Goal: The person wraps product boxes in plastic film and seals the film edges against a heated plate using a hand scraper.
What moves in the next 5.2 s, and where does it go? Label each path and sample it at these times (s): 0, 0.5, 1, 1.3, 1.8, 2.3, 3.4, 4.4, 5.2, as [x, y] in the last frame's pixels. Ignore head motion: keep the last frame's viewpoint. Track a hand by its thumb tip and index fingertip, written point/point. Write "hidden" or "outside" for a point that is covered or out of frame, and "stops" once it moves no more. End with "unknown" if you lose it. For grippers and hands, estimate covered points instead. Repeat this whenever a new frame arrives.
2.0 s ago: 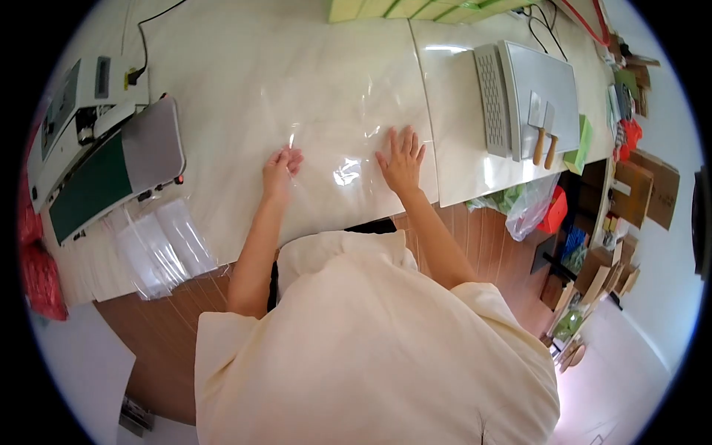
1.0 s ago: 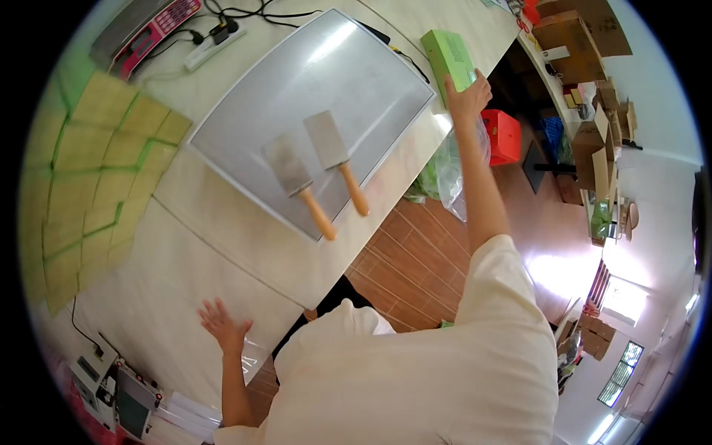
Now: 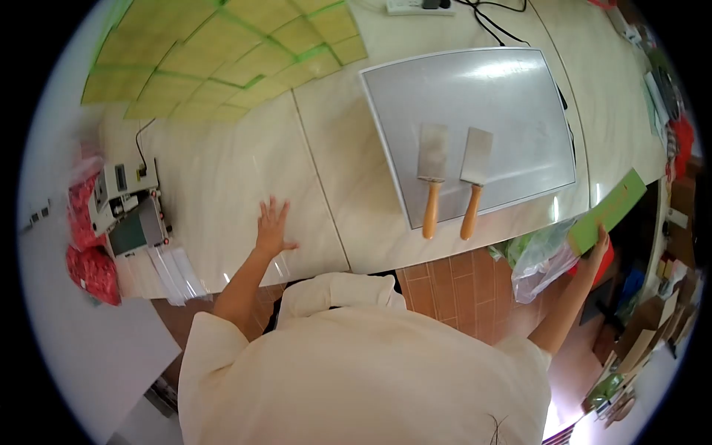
long green product box: [606, 211] [296, 190] [221, 284] [227, 265] [242, 232] [241, 232] [238, 237] [253, 231] [242, 271]
clear plastic film sheet: [273, 222] [273, 216] [273, 216] [273, 216] [273, 216] [265, 221] [245, 236] [267, 230] [248, 242]
left hand: [296, 248]/[284, 201] [272, 241]/[275, 216] [204, 274]/[229, 253] [216, 259]/[220, 230] [229, 248]/[225, 238] [240, 245]/[241, 243] [229, 255]/[234, 253] [244, 234]/[243, 213] [213, 222]/[193, 204]
right hand: [601, 224]/[598, 218] [293, 299]/[353, 232] [235, 301]/[208, 282] [211, 291]/[224, 257] [242, 250]/[243, 225] [246, 249]/[239, 225] [253, 275]/[256, 274] [287, 284]/[292, 276] [266, 284]/[238, 267]

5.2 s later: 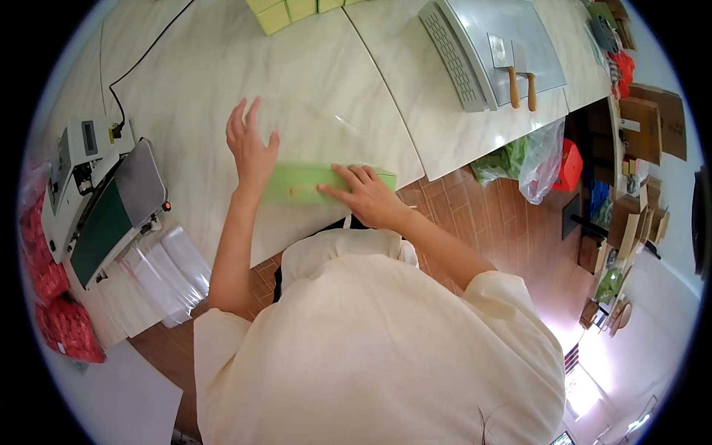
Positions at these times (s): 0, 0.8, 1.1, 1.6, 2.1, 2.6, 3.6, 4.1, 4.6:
long green product box: [328, 184] [330, 192] [333, 182] [343, 137] [339, 136] [333, 140] [335, 139] [340, 135] [334, 138]
clear plastic film sheet: [323, 150] [350, 95] [343, 65] outside [383, 65] [324, 101] [332, 102] [404, 29] [353, 90]
left hand: [271, 129]/[249, 99] [309, 133]/[308, 128] [307, 132]/[307, 131] [308, 131]/[314, 118] [312, 146]/[321, 129] [319, 158]/[321, 139] [315, 155]/[319, 138] [316, 154]/[322, 143] [307, 168]/[310, 155]
right hand: [356, 199]/[322, 180] [351, 210]/[322, 195] [356, 197]/[324, 187] [365, 145]/[334, 138] [359, 147]/[325, 124] [343, 143]/[308, 112] [371, 61]/[366, 62] [442, 87]/[438, 80] [384, 143]/[368, 114]

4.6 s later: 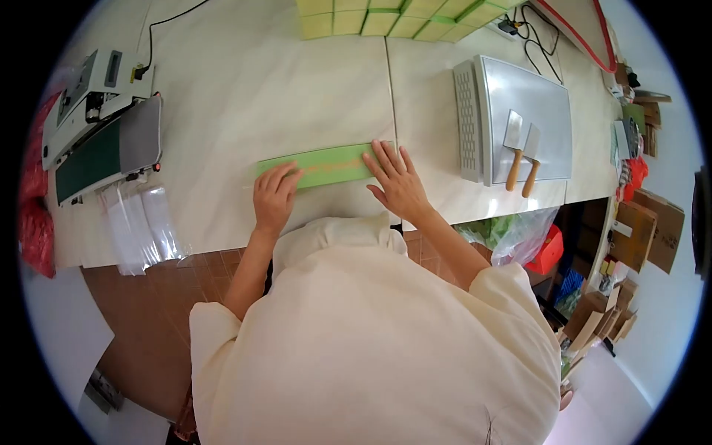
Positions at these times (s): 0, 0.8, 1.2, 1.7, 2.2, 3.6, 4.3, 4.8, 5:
left hand: [292, 183]/[299, 173] [249, 166]/[256, 171] [245, 168]/[253, 173] [324, 201]/[322, 170] [314, 199]/[316, 180] [310, 182]/[305, 180] [264, 186]/[258, 183] [278, 189]/[270, 188] [275, 190]/[273, 183]
right hand: [371, 185]/[365, 153] [379, 180]/[359, 158] [380, 180]/[358, 161] [380, 182]/[364, 168] [394, 193]/[395, 191] [365, 176]/[368, 168] [363, 169]/[366, 165] [388, 174]/[391, 168] [389, 177]/[391, 171]

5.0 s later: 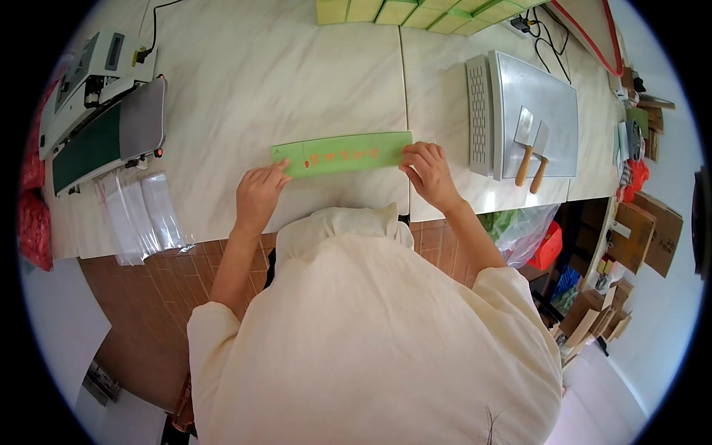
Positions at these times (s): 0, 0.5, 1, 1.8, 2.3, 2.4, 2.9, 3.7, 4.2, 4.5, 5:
left hand: [285, 177]/[284, 170] [284, 165]/[277, 166] [285, 165]/[278, 166] [285, 164]/[280, 164] [285, 164]/[280, 164] [285, 164]/[280, 164] [287, 165]/[282, 164] [227, 164]/[223, 167] [297, 160]/[297, 139] [300, 154]/[298, 139] [299, 153]/[297, 141]
right hand: [404, 167]/[406, 162] [401, 152]/[406, 148] [399, 152]/[405, 148] [400, 150]/[406, 147] [399, 147]/[405, 146] [399, 147]/[406, 144] [364, 175]/[357, 155] [322, 181]/[305, 152] [316, 183]/[306, 154] [339, 158]/[341, 139] [514, 156]/[523, 163]

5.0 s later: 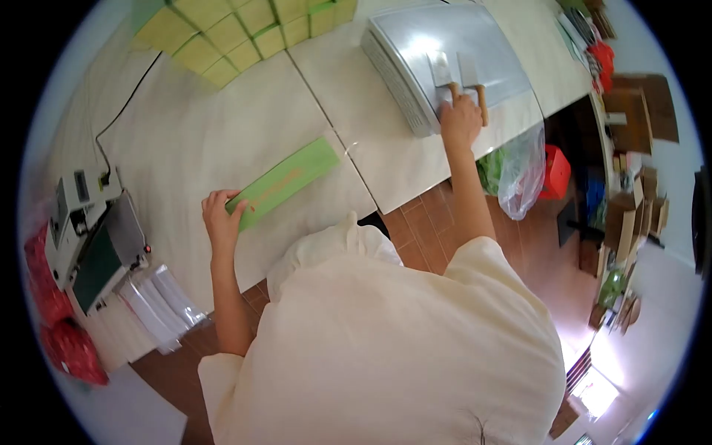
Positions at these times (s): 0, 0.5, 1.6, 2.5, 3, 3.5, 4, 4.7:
metal scraper with wooden handle: [447, 86] [293, 191] [297, 172] [341, 173] [373, 149] [255, 214] [242, 189] [278, 223]
left hand: [243, 203]/[236, 194] [244, 204]/[235, 195] [246, 203]/[236, 195] [246, 202]/[236, 194] [220, 216]/[207, 214] [219, 219]/[230, 217] [220, 219]/[226, 230] [219, 221]/[230, 223]
right hand: [444, 102]/[458, 103] [317, 182]/[308, 176] [315, 188]/[318, 176] [347, 190]/[358, 188] [380, 170]/[386, 159] [273, 207]/[265, 202] [259, 184]/[256, 178] [296, 230]/[300, 224]

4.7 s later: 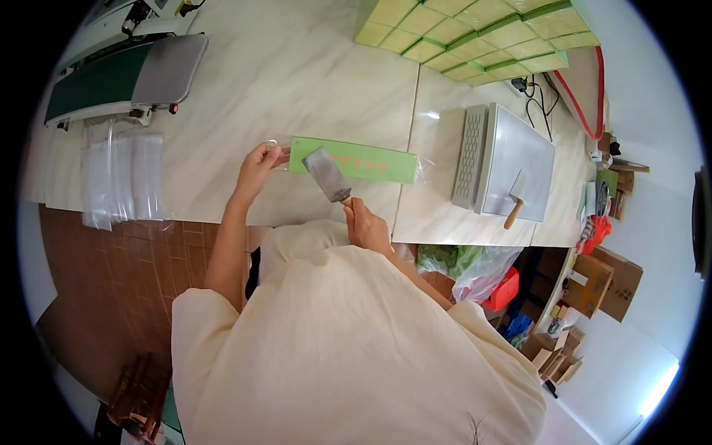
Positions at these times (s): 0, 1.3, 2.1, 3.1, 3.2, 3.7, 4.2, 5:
metal scraper with wooden handle: [339, 192] [287, 158] [505, 172] stops
left hand: [277, 146]/[282, 155] [268, 148]/[281, 153] [283, 154]/[277, 149] [283, 152]/[279, 155] [283, 152]/[278, 155] [284, 151]/[278, 154] [257, 142]/[261, 147] [250, 138]/[275, 116]
right hand: [347, 209]/[351, 206] [286, 172]/[293, 172] [508, 176]/[506, 183] [418, 163]/[412, 165] [419, 162]/[414, 166] [419, 163]/[415, 167] [441, 168]/[438, 169] [364, 187]/[388, 144]

